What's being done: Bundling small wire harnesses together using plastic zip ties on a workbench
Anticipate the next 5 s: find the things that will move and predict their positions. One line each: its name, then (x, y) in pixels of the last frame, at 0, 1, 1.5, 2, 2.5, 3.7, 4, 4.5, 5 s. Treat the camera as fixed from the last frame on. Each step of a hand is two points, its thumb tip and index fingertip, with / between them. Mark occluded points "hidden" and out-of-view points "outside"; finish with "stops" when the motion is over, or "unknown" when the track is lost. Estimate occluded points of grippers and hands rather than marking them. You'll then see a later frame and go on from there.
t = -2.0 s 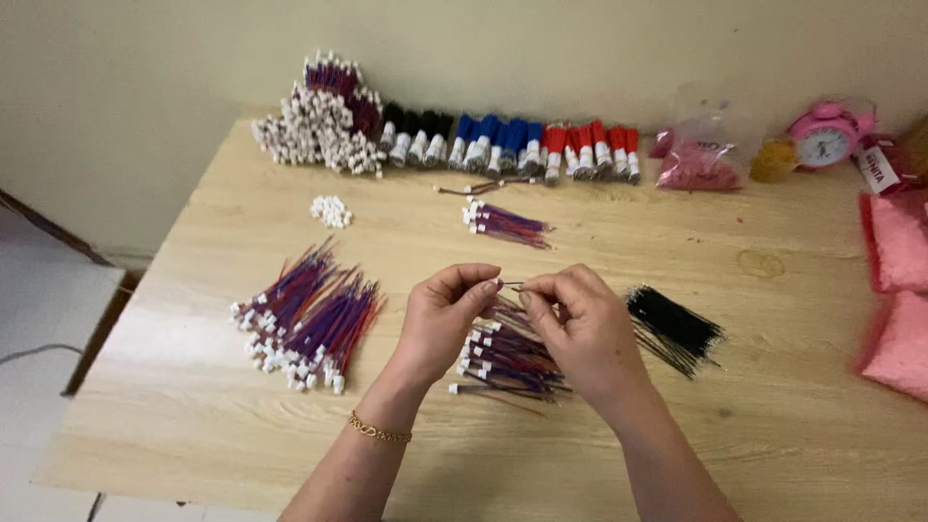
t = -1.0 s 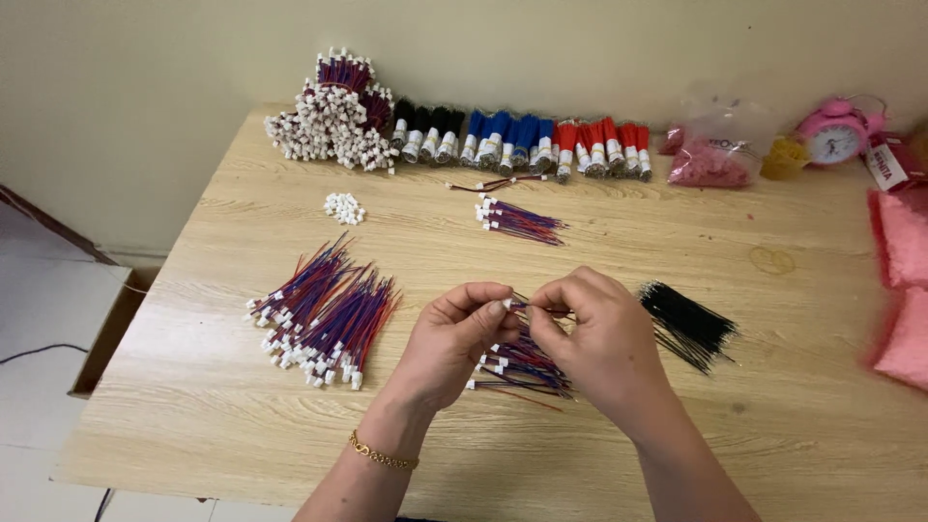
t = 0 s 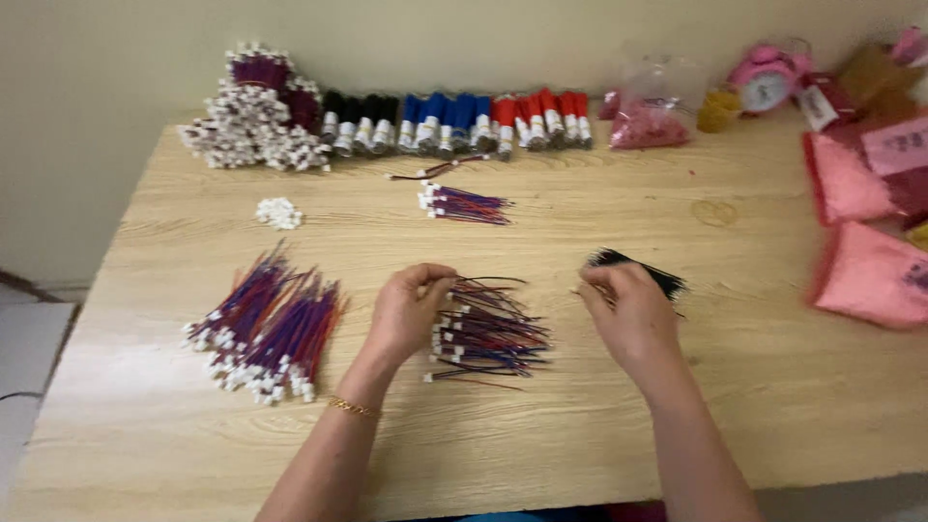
small bunch of black wires: hidden (621, 285) (634, 271) (579, 271) (549, 281) (502, 306) (504, 315) (489, 317) (492, 315)
small pile of red and blue harnesses: (463, 204) (463, 204) (463, 204) (470, 207) (464, 254) stops
left hand: (456, 284)/(461, 278) (458, 298)/(455, 272) (430, 244)/(432, 224) (477, 223)/(461, 193) (401, 233)/(403, 221) (466, 310)/(468, 299) (465, 312)/(468, 309) (446, 314)/(455, 295) (448, 314)/(457, 296)
right hand: (582, 292)/(586, 278) (604, 304)/(614, 305) (650, 267)/(643, 264) (583, 279)/(564, 281) (549, 292)/(542, 291) (486, 312)/(483, 314) (479, 322)/(476, 316) stops

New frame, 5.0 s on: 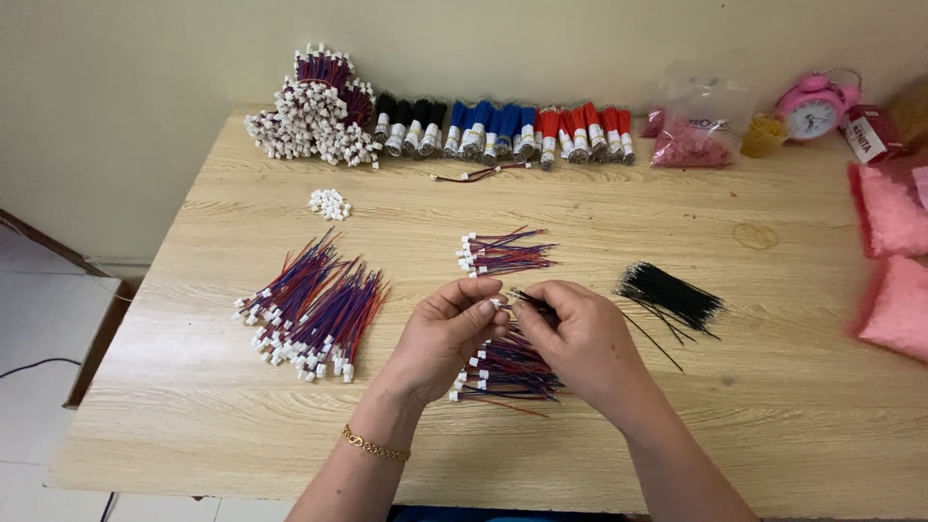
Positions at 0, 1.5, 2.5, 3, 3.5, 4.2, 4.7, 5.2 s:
small bunch of black wires: (536, 306) (580, 257) (552, 288) (558, 291) (551, 296) (587, 253) (579, 266) (574, 276)
wire harness with white connector: hidden (487, 236) (524, 278) (519, 291) (521, 296) hidden hidden hidden
left hand: (491, 304)/(499, 288) (469, 243)/(464, 234) (511, 282)/(516, 274) (498, 286)/(509, 279) (502, 290)/(513, 283) (461, 250)/(461, 238) (470, 241)/(466, 240) (484, 244)/(496, 235)
right hand: (521, 305)/(518, 304) (577, 260)/(570, 269) (533, 288)/(525, 288) (534, 290)/(533, 291) (530, 297)/(530, 295) (580, 256)/(571, 264) (558, 270)/(555, 269) (554, 273)/(548, 273)

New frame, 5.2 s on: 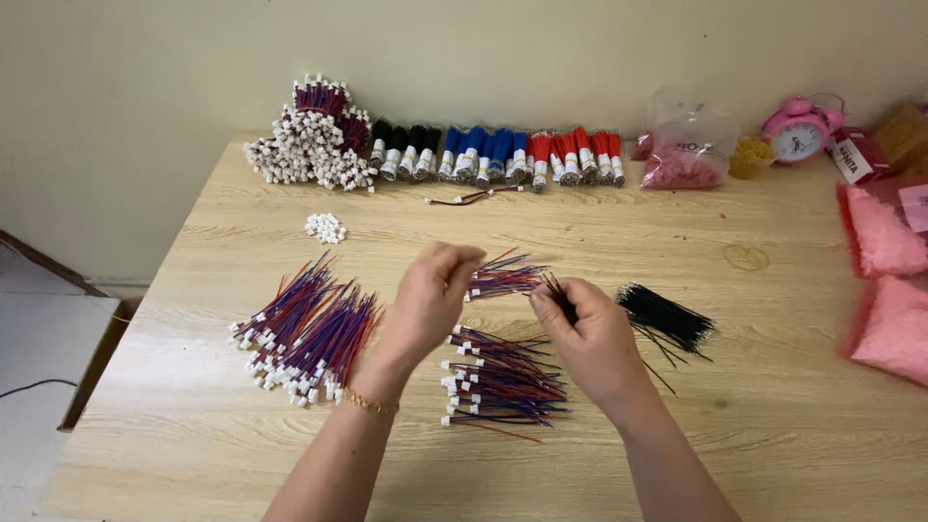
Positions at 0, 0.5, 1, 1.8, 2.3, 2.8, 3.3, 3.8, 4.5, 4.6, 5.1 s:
small bunch of black wires: (561, 302) (547, 322) (537, 325) (527, 325) (568, 291) (570, 293) (549, 310) (546, 323) (542, 329) (542, 328) (530, 335)
wire harness with white connector: (490, 264) (511, 317) (508, 323) (503, 324) (490, 329) hidden hidden hidden hidden hidden hidden
wire harness with white connector: hidden hidden hidden hidden hidden (482, 278) (505, 295) (516, 318) (507, 328) (507, 328) (501, 333)
left hand: (473, 270)/(485, 261) (490, 316)/(502, 303) (489, 321)/(500, 313) (495, 325)/(501, 316) (463, 310)/(468, 300) (467, 284)/(468, 277) (491, 306)/(492, 286) (501, 323)/(505, 314) (491, 328)/(495, 317) (492, 330)/(497, 320) (493, 334)/(497, 325)
right hand: (541, 299)/(536, 299) (529, 322)/(529, 318) (522, 324)/(522, 325) (512, 323)/(513, 327) (557, 293)/(546, 305) (556, 294)/(554, 310) (530, 307)/(525, 305) (521, 321)/(519, 325) (520, 334)/(521, 329) (524, 333)/(523, 329) (509, 335)/(510, 338)

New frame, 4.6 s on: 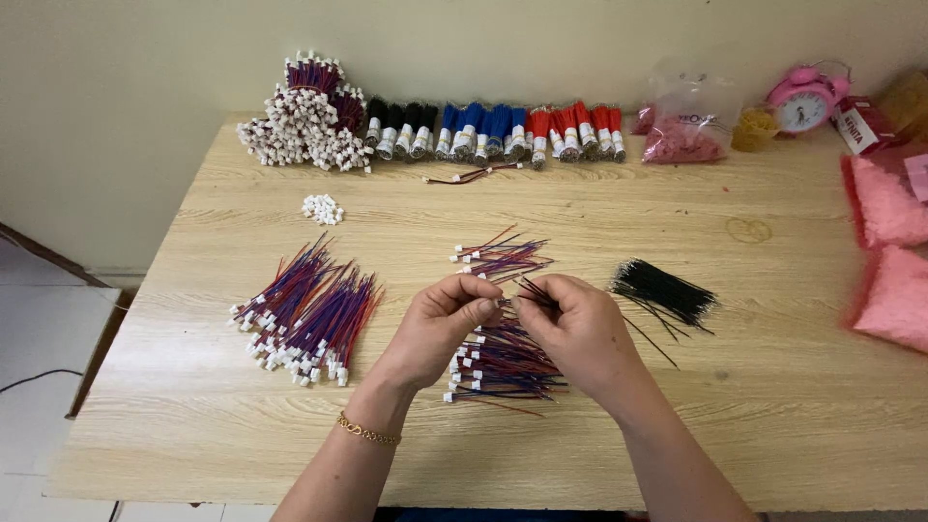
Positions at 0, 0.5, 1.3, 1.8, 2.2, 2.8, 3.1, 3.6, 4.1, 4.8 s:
small bunch of black wires: (541, 299) (530, 307) (567, 266) (538, 281) (532, 297) (532, 293) (536, 296) (541, 295) (537, 297) (579, 264)
wire harness with white connector: hidden hidden (505, 271) (499, 280) (509, 290) (503, 298) stops
left hand: (491, 303)/(496, 293) (493, 307)/(496, 299) (479, 300)/(476, 298) (477, 288)/(470, 283) (498, 292)/(501, 286) (494, 294)/(498, 295) (484, 293)/(494, 284) (490, 295)/(501, 287) (491, 296)/(502, 288) (481, 301)/(478, 294)
right hand: (523, 304)/(522, 300) (508, 307)/(510, 310) (551, 269)/(539, 287) (537, 288)/(533, 288) (521, 303)/(511, 295) (513, 297)/(508, 294) (513, 300)/(510, 296) (517, 305)/(517, 305) (518, 306)/(520, 301) (565, 268)/(553, 274)

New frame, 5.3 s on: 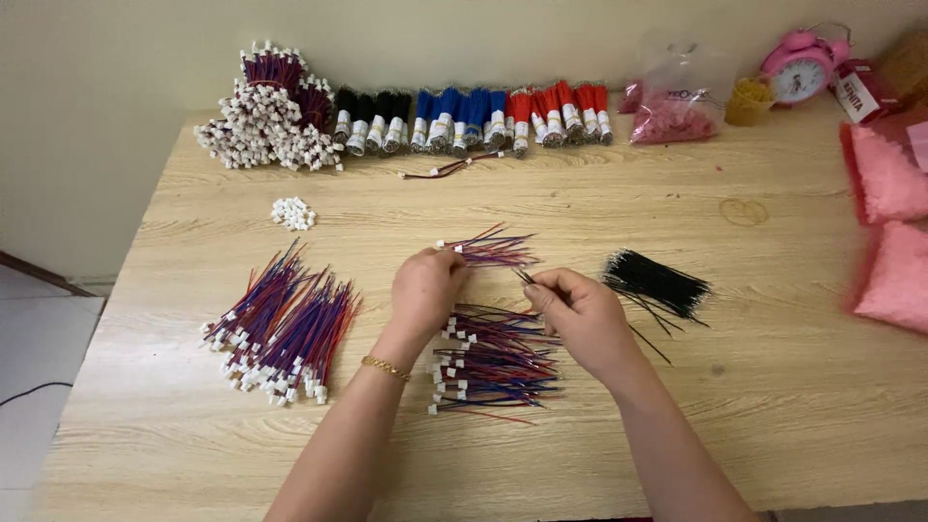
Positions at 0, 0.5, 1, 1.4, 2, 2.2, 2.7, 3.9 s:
small bunch of black wires: (534, 284) (514, 299) (527, 305) (522, 306) (519, 307) (515, 307) (510, 299) (530, 267)
wire harness with white connector: (481, 262) (487, 294) (484, 299) (484, 304) (485, 309) (484, 309) (481, 306) hidden
left hand: (466, 274)/(462, 267) (476, 299)/(480, 286) (470, 300)/(477, 287) (464, 301)/(479, 295) (467, 301)/(479, 297) (469, 301)/(481, 297) (471, 301)/(481, 299) (457, 249)/(453, 242)
right hand: (533, 290)/(530, 289) (498, 303)/(493, 294) (500, 312)/(501, 308) (501, 311)/(502, 311) (498, 314)/(501, 319) (495, 316)/(498, 316) (489, 306)/(493, 308) (524, 271)/(522, 269)

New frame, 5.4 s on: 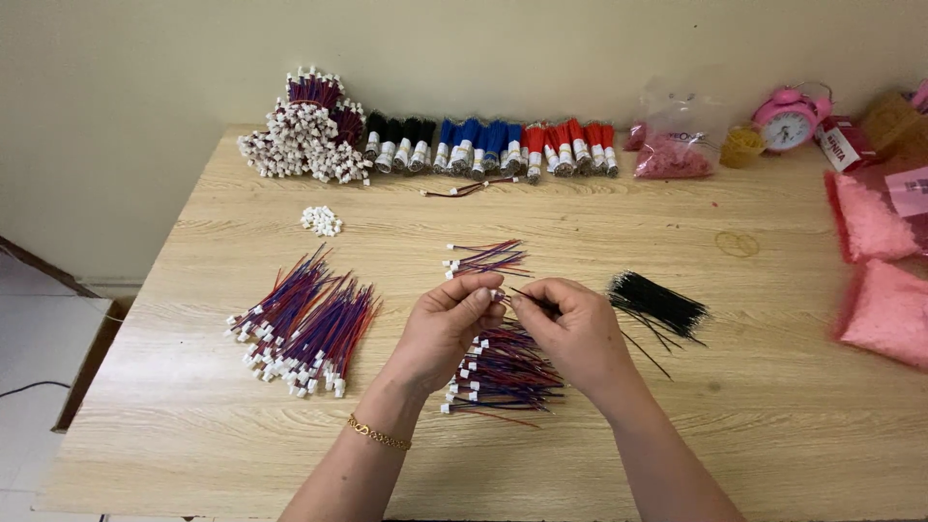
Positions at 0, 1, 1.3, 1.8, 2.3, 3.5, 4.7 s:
wire harness with white connector: (477, 246) (477, 246) (477, 246) (474, 239) (498, 286) (499, 301) (499, 361)
left hand: (485, 293)/(497, 282) (497, 305)/(505, 294) (455, 273)/(458, 259) (452, 245)/(452, 240) (482, 284)/(487, 272) (482, 291)/(494, 286) (485, 358)/(495, 350)
right hand: (517, 303)/(515, 305) (511, 305)/(511, 309) (518, 298)/(510, 297) (536, 281)/(531, 281) (514, 294)/(515, 290) (513, 306)/(516, 312) (508, 378)/(509, 378)

